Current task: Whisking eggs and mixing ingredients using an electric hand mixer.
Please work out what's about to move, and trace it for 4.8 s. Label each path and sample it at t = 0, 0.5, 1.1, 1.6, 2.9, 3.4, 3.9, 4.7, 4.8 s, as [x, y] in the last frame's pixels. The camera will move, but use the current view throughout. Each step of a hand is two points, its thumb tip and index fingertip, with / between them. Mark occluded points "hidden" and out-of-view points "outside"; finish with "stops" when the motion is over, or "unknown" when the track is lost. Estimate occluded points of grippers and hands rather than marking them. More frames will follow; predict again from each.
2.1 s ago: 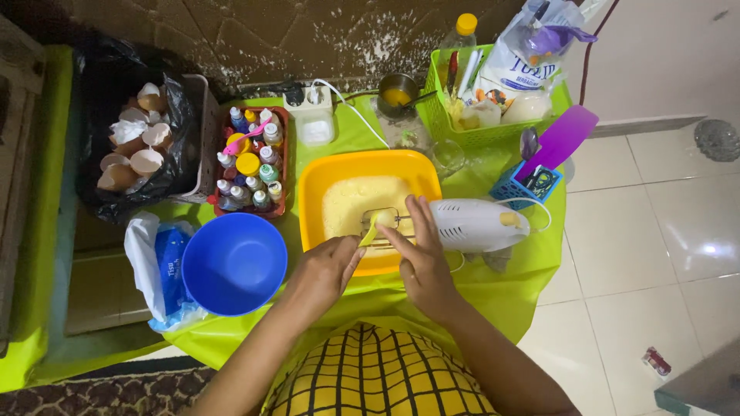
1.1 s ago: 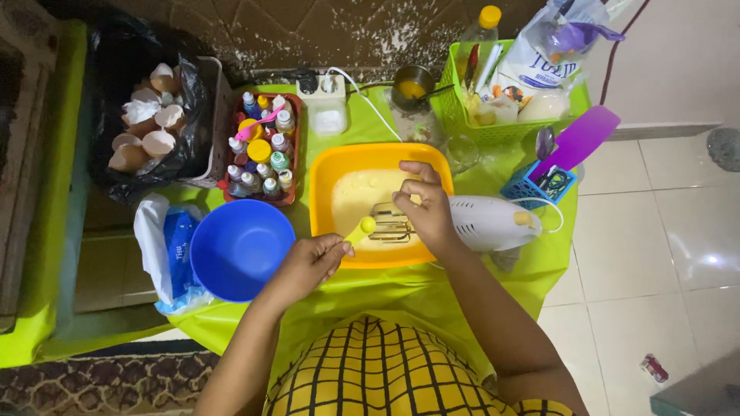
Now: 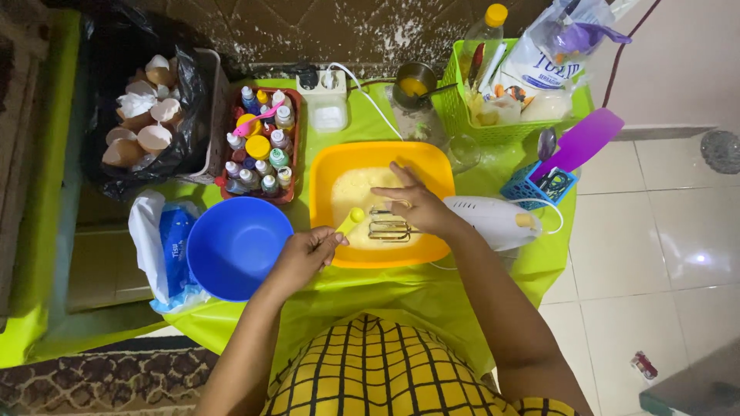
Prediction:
yellow measuring spoon: [346, 226] [343, 224] [344, 221] [345, 220] [355, 223] [346, 272] [344, 289] [374, 247] [377, 243]
left hand: [337, 236]/[336, 256] [334, 234]/[334, 254] [334, 231]/[338, 246] [334, 231]/[341, 243] [349, 234]/[354, 244] [345, 270]/[328, 287] [337, 287]/[325, 302] [364, 262]/[357, 279] [373, 257]/[371, 271]
right hand: [388, 206]/[371, 189] [401, 206]/[368, 190] [405, 194]/[376, 182] [411, 190]/[382, 175] [433, 233]/[408, 207] [416, 234]/[370, 263] [394, 264]/[365, 297] [425, 230]/[393, 243] [426, 229]/[395, 232]

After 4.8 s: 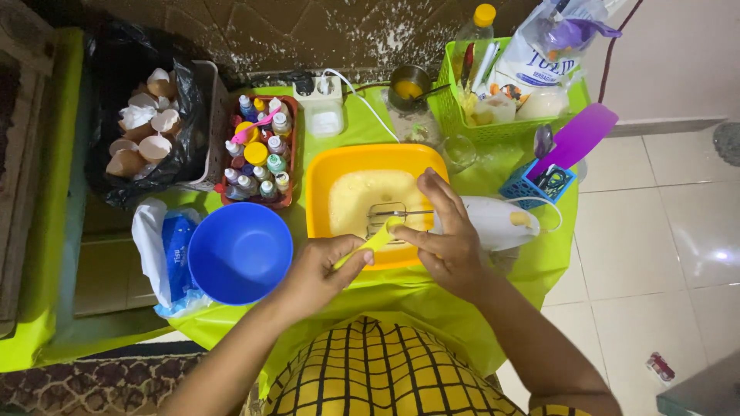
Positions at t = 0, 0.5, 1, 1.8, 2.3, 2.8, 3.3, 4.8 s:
yellow measuring spoon: [373, 243] [385, 228] [356, 209] [379, 237] [385, 243] [382, 246] [354, 220] [342, 227]
left hand: [369, 257]/[368, 270] [380, 243]/[381, 233] [353, 227]/[356, 211] [381, 245]/[367, 244] [376, 248]/[363, 262] [376, 239]/[369, 260] [344, 225]/[343, 246] [336, 233]/[335, 250]
right hand: [421, 228]/[390, 232] [393, 258]/[394, 206] [414, 233]/[405, 181] [411, 251]/[403, 208] [414, 250]/[397, 226] [414, 246]/[391, 242] [436, 214]/[419, 227] [375, 233]/[385, 212]

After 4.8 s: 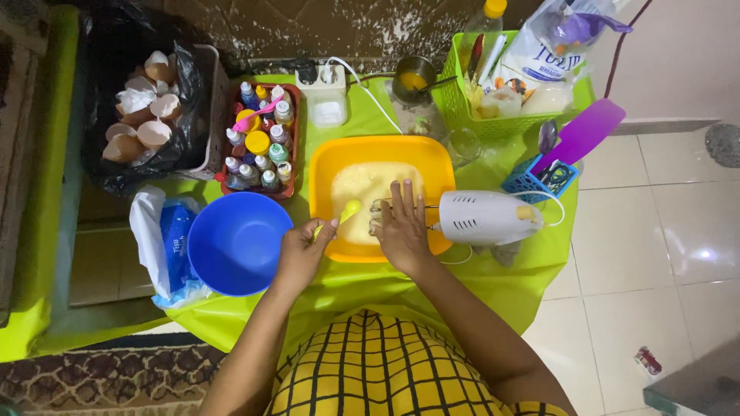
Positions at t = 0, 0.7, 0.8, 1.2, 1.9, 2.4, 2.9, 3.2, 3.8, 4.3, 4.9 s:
yellow measuring spoon: [342, 217] [287, 202] [262, 194] [206, 199] [161, 162] [171, 206] [210, 211] [201, 205] [284, 224] [146, 229] [147, 234]
round blue plastic bowl: [240, 244] [240, 244] [240, 244] [245, 246] [237, 187] [243, 233] [267, 244] [267, 241] [253, 242] stops
white tissue sheet: [148, 237] [148, 237] [148, 237] [148, 237] [148, 237] [148, 237] [148, 237] [148, 237] [148, 237] [145, 216] [152, 212]
left hand: [336, 223]/[334, 240] [297, 211]/[286, 224] [280, 204]/[264, 216] [212, 223]/[200, 221] [185, 190]/[172, 177] [188, 232]/[177, 224] [222, 240]/[213, 231] [220, 224]/[201, 227] [297, 229]/[281, 242] [187, 233]/[153, 242] [164, 235]/[160, 255]
right hand: [374, 224]/[384, 203] [375, 220]/[392, 229] [371, 218]/[388, 223] [342, 226]/[339, 209] [328, 185]/[323, 171] [356, 211]/[353, 198] [386, 224]/[381, 214] [391, 224]/[391, 226] [380, 227]/[389, 235] [381, 212]/[379, 209] [379, 215]/[377, 211]

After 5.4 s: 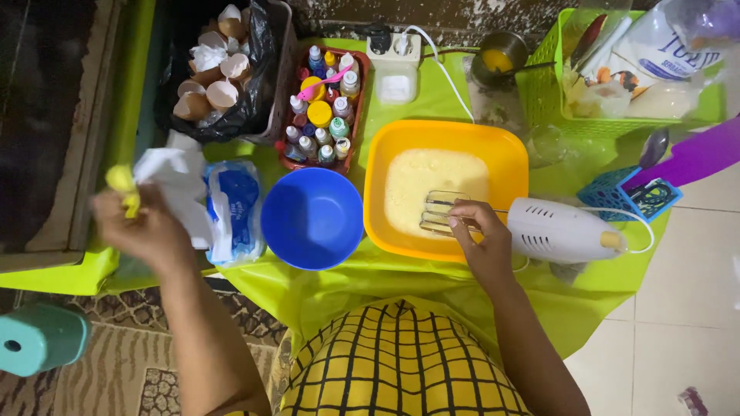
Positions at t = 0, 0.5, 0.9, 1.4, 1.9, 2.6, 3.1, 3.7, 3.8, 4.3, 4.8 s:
yellow measuring spoon: [127, 194] [375, 209] [440, 241] [442, 239] [445, 237] [445, 236] [440, 245] [463, 264] [462, 266] [455, 228] [471, 220]
white tissue sheet: [176, 191] [436, 226] [549, 210] [436, 266] [467, 217] [460, 222] [459, 238] [464, 253] [463, 254] [444, 232] [443, 235]
left hand: [141, 183]/[144, 199] [414, 239]/[381, 250] [442, 251]/[426, 249] [411, 275]/[430, 263] [443, 247]/[447, 258] [440, 240]/[436, 268] [437, 254]/[435, 279] [448, 264]/[436, 288] [451, 263]/[440, 290] [420, 260]/[430, 276] [441, 273]/[445, 254]
right hand: [451, 225]/[453, 216] [426, 261]/[427, 213] [539, 240]/[547, 220] [480, 253]/[463, 254] [474, 225]/[467, 211] [491, 242]/[469, 216] [469, 241]/[461, 236] [510, 246]/[487, 226] [506, 248]/[484, 227] [475, 261]/[469, 244] [473, 227]/[458, 224]

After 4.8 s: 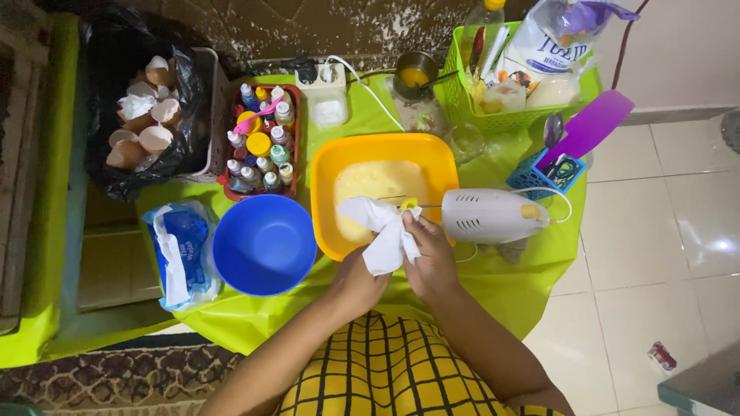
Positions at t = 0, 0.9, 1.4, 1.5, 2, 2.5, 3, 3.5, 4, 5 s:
yellow measuring spoon: [405, 211] [396, 224] [375, 246] [365, 222] [422, 217] [401, 237] [385, 251] [394, 205] [417, 218] [411, 216]
white tissue sheet: [385, 231] [388, 235] [411, 229] [435, 213] [414, 233] [413, 239] [422, 258] [443, 211] [401, 243] [423, 240]
left hand: [387, 264]/[389, 247] [360, 262]/[378, 248] [356, 255]/[365, 272] [354, 239]/[360, 255] [381, 272]/[385, 251] [386, 258]/[391, 259] [366, 252]/[355, 261] [378, 233]/[387, 237] [398, 250]/[396, 241] [395, 236]/[405, 237]
right hand: [409, 218]/[396, 218] [406, 223]/[401, 223] [435, 230]/[429, 210] [447, 210]/[446, 202] [429, 225]/[415, 224] [412, 231]/[413, 222] [415, 249]/[408, 244] [455, 213]/[445, 212] [409, 232]/[405, 240] [406, 244]/[411, 241]

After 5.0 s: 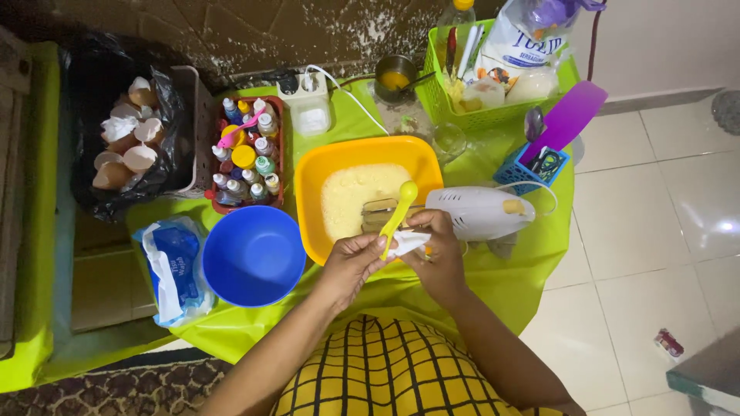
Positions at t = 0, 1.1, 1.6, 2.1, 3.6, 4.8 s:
yellow measuring spoon: [395, 218] [553, 158] [535, 166] stops
white tissue sheet: [408, 242] [387, 254] [381, 257] [322, 249] [114, 128] [114, 128]
white electric hand mixer: [478, 213] [478, 213] [478, 213] [476, 211] [420, 182] [391, 185]
left hand: [383, 239]/[393, 240] [375, 256]/[380, 249] [370, 262]/[373, 248] [312, 265]/[304, 252] [315, 203]/[298, 180] [312, 203]/[297, 177]
right hand: [393, 247]/[398, 243] [551, 168]/[555, 171] [471, 226]/[474, 193] [474, 228]/[505, 186] [420, 186]/[436, 144] [402, 141]/[399, 122]

